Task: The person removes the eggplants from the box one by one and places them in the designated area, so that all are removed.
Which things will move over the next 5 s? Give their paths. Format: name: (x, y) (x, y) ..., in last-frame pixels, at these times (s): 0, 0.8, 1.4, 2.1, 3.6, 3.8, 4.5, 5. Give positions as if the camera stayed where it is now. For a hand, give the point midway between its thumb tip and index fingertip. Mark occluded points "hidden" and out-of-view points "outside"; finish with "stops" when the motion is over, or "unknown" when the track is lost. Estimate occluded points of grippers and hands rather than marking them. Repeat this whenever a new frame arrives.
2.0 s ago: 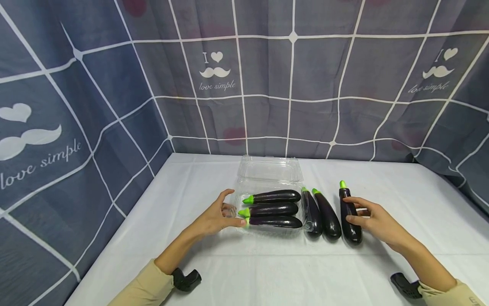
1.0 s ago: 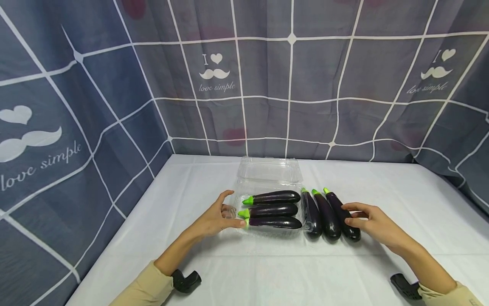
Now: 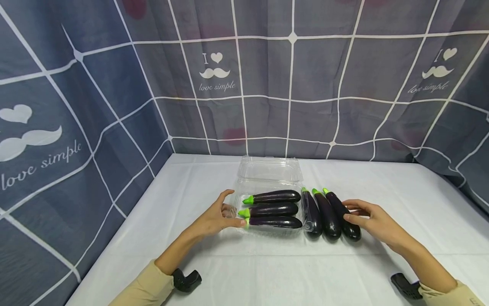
dark purple eggplant with green stem: (274, 196) (274, 196) (274, 196) (271, 195) (267, 189) (268, 185) (277, 180) (279, 180)
right hand: (343, 211) (328, 199) (289, 193) (271, 192) (264, 185) (265, 181) (270, 173) (273, 177)

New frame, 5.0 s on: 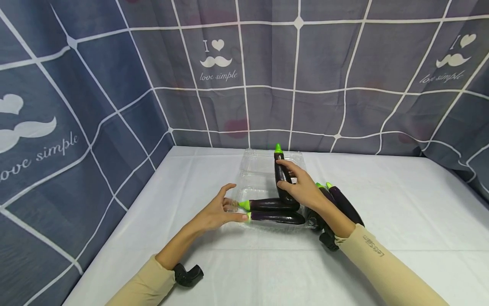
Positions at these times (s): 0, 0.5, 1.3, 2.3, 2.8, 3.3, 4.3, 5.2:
dark purple eggplant with green stem: (283, 175) (293, 178) (310, 182) (369, 200) (372, 209) (366, 211) stops
right hand: (276, 172) (286, 174) (304, 177) (361, 194) (364, 205) stops

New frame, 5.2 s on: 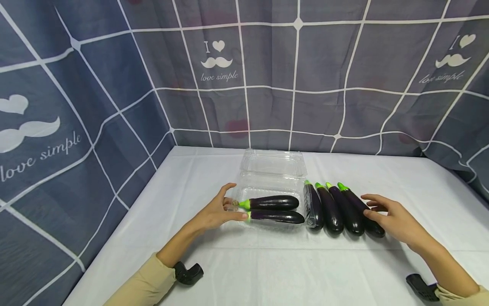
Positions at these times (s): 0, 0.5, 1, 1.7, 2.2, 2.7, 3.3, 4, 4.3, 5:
dark purple eggplant with green stem: (270, 202) (270, 202) (270, 202) (270, 202) (270, 202) (269, 202) (269, 200) (269, 196) (270, 190) (276, 185)
right hand: (363, 205) (354, 196) (322, 194) (285, 196) (269, 194) (265, 197) (262, 200) (263, 196) (265, 191) (269, 186)

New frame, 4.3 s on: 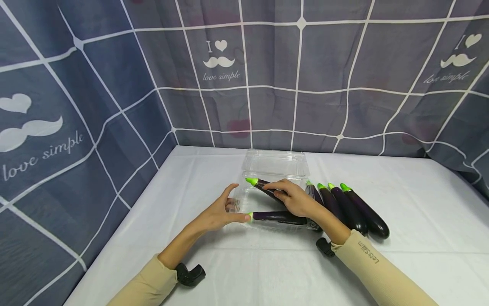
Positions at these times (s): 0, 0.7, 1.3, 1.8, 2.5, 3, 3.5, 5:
dark purple eggplant with green stem: (273, 191) (279, 186) (281, 179) (284, 180) (316, 192) (339, 195) (374, 203) (390, 212)
right hand: (267, 192) (271, 187) (275, 177) (278, 178) (307, 184) (332, 187) (363, 196) (381, 206)

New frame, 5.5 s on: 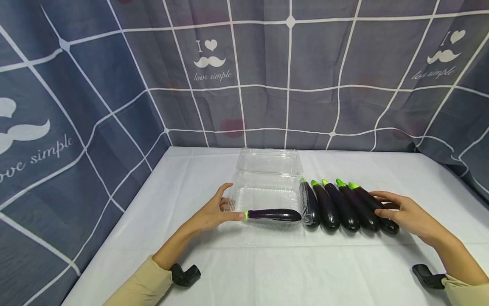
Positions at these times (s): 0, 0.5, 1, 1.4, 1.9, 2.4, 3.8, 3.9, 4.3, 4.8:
right hand: (372, 203) (372, 204) (374, 197) (374, 187) (350, 183) (321, 182) (263, 203) (262, 203) (260, 212) (262, 207)

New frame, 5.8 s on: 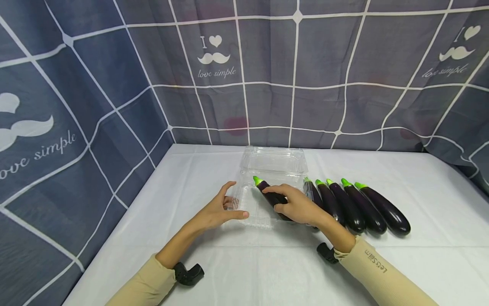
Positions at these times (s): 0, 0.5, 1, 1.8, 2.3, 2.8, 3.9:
dark purple eggplant with green stem: (275, 199) (277, 194) (279, 189) (361, 182) (407, 193) (412, 207) (401, 212)
right hand: (268, 201) (270, 194) (272, 189) (357, 175) (401, 185) (409, 198) (398, 205)

